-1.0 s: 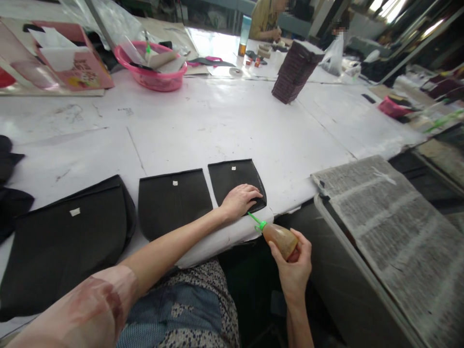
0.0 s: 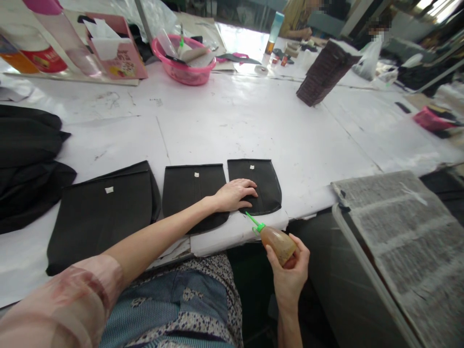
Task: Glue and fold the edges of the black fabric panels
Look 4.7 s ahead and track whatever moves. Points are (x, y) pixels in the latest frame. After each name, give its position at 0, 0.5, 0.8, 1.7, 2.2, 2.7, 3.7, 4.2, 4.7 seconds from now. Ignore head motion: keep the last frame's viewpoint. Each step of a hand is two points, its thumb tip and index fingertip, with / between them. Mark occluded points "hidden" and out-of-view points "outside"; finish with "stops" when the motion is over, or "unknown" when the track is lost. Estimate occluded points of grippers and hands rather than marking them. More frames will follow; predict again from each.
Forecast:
glue bottle with green nozzle: (276, 243) (278, 242) (274, 240) (295, 242) (302, 248) (294, 243) (293, 242) (294, 239) (285, 236)
left hand: (251, 205)/(256, 198) (251, 205)/(256, 198) (251, 204)/(256, 198) (245, 204)/(257, 196) (262, 203)/(262, 191) (264, 202)/(262, 191) (265, 200)/(264, 189) (268, 199)/(265, 190) (247, 186)/(248, 178)
right hand: (268, 245)/(289, 236) (268, 243)/(290, 235) (265, 241)/(287, 233) (293, 242)/(304, 237) (293, 246)/(317, 243) (284, 241)/(308, 239) (284, 239)/(309, 239) (283, 236)/(307, 236) (277, 235)/(300, 234)

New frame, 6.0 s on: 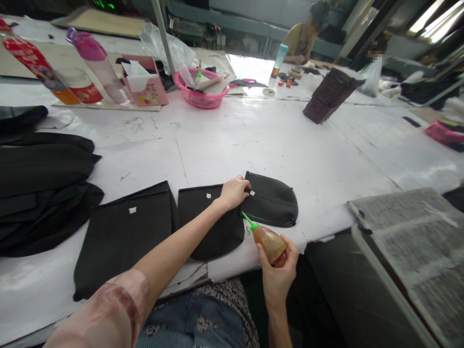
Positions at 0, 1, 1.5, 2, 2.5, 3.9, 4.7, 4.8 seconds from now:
glue bottle with green nozzle: (269, 244) (307, 246) (305, 241) (297, 239) (296, 237) (274, 199) (280, 220) (281, 223)
small black fabric panel: (269, 199) (269, 200) (258, 170) (206, 128) stops
medium black fabric panel: (211, 220) (211, 220) (211, 220) (211, 220) (211, 220) (220, 217) stops
left hand: (247, 194)/(249, 190) (246, 190)/(245, 185) (237, 166)/(236, 166) (203, 138)/(200, 134) (217, 173)/(217, 173) (237, 216)/(238, 194) stops
right hand: (261, 245)/(281, 237) (321, 245)/(308, 232) (312, 240)/(305, 235) (301, 236)/(295, 231) (300, 235)/(297, 232) (269, 202)/(283, 192) (274, 223)/(288, 208) (275, 225)/(289, 210)

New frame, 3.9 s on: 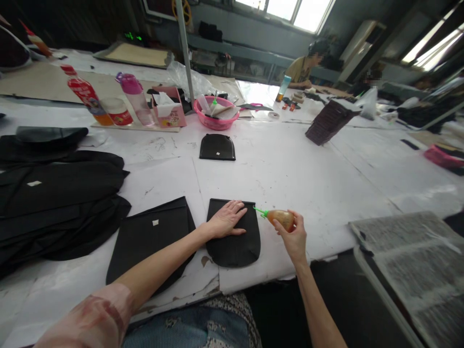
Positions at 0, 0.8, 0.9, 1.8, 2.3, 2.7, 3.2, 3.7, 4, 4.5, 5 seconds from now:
glue bottle with green nozzle: (280, 218) (286, 238) (287, 241) (290, 258) (292, 264) (289, 254) (292, 271) (293, 285) (292, 284) (293, 284) (309, 289)
left hand: (245, 232)/(247, 210) (245, 231)/(246, 211) (245, 231)/(246, 212) (249, 260)/(249, 240) (247, 257)/(249, 247) (248, 257)/(249, 247) (248, 257)/(250, 247) (247, 257)/(250, 247) (246, 256)/(251, 247) (246, 256)/(251, 248) (254, 253)/(253, 243)
right hand: (276, 221)/(288, 212) (281, 241)/(293, 228) (281, 244)/(294, 229) (285, 260)/(298, 246) (288, 268)/(301, 253) (284, 257)/(298, 244) (288, 273)/(302, 259) (288, 288)/(302, 272) (287, 285)/(299, 272) (288, 288)/(300, 271) (306, 288)/(314, 277)

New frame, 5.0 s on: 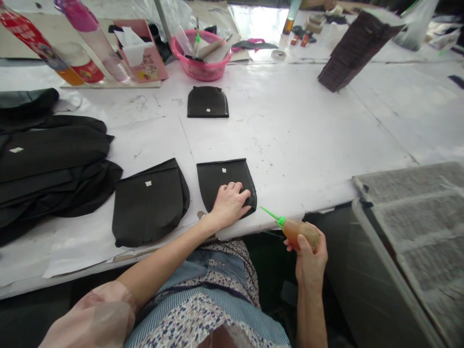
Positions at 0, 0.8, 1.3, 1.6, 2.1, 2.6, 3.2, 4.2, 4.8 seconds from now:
glue bottle with green nozzle: (299, 234) (288, 236) (288, 233) (290, 232) (291, 230) (292, 232) (287, 239) (285, 240) (282, 242)
left hand: (249, 207)/(248, 199) (251, 204)/(250, 196) (248, 209)/(251, 194) (248, 210)/(251, 194) (248, 209)/(251, 194) (248, 209)/(250, 194) (248, 208)/(250, 193) (251, 205)/(250, 190) (242, 226)/(245, 200)
right hand: (296, 233)/(306, 225) (280, 236)/(300, 229) (278, 235)/(301, 227) (281, 233)/(303, 226) (282, 232)/(305, 225) (284, 232)/(304, 224) (280, 240)/(299, 230) (277, 242)/(296, 229) (274, 245)/(293, 231)

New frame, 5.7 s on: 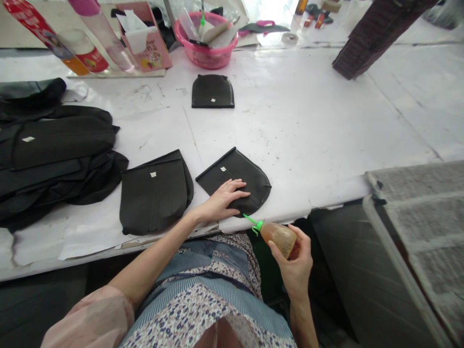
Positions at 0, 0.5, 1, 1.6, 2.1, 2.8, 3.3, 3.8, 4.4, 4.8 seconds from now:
glue bottle with green nozzle: (278, 238) (279, 238) (293, 234) (308, 239) (299, 243) (285, 240) stops
left hand: (238, 211)/(251, 196) (238, 211)/(251, 196) (238, 211)/(250, 196) (249, 208)/(255, 191) (254, 207)/(257, 187) (256, 207)/(258, 187) (256, 208)/(257, 188) (256, 208)/(258, 188) (253, 207)/(256, 187) (249, 198)/(253, 186)
right hand: (271, 240)/(289, 226) (272, 242)/(290, 227) (283, 236)/(306, 227) (308, 238)/(313, 231) (291, 241)/(313, 234) (274, 238)/(299, 233) stops

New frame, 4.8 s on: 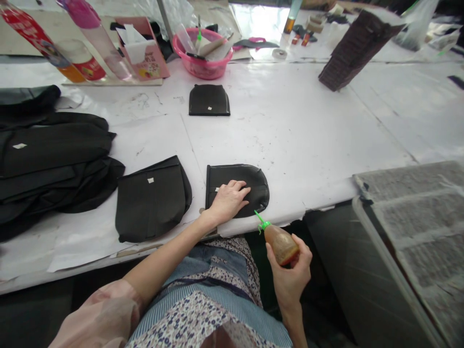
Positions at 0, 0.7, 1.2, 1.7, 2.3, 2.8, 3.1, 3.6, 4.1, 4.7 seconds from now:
glue bottle with green nozzle: (280, 244) (270, 247) (264, 247) (248, 244) (238, 241) (293, 226) (298, 197) (309, 174) stops
medium black fabric panel: (237, 190) (237, 191) (237, 189) (238, 189) (241, 189) (240, 190) (241, 190) (250, 195) (253, 120) (264, 110)
left hand: (246, 201)/(249, 190) (246, 206)/(249, 191) (223, 196)/(227, 188) (217, 200)/(216, 189) (220, 202)/(218, 191) (212, 192)/(213, 186) (208, 190)/(212, 189) (226, 197)/(221, 194) (250, 125)/(245, 125) (263, 124)/(261, 120)
right hand: (269, 243)/(293, 236) (259, 248)/(282, 238) (253, 249)/(276, 236) (238, 247)/(259, 233) (230, 246)/(249, 229) (303, 223)/(295, 216) (310, 194)/(300, 189) (321, 171)/(311, 168) stops

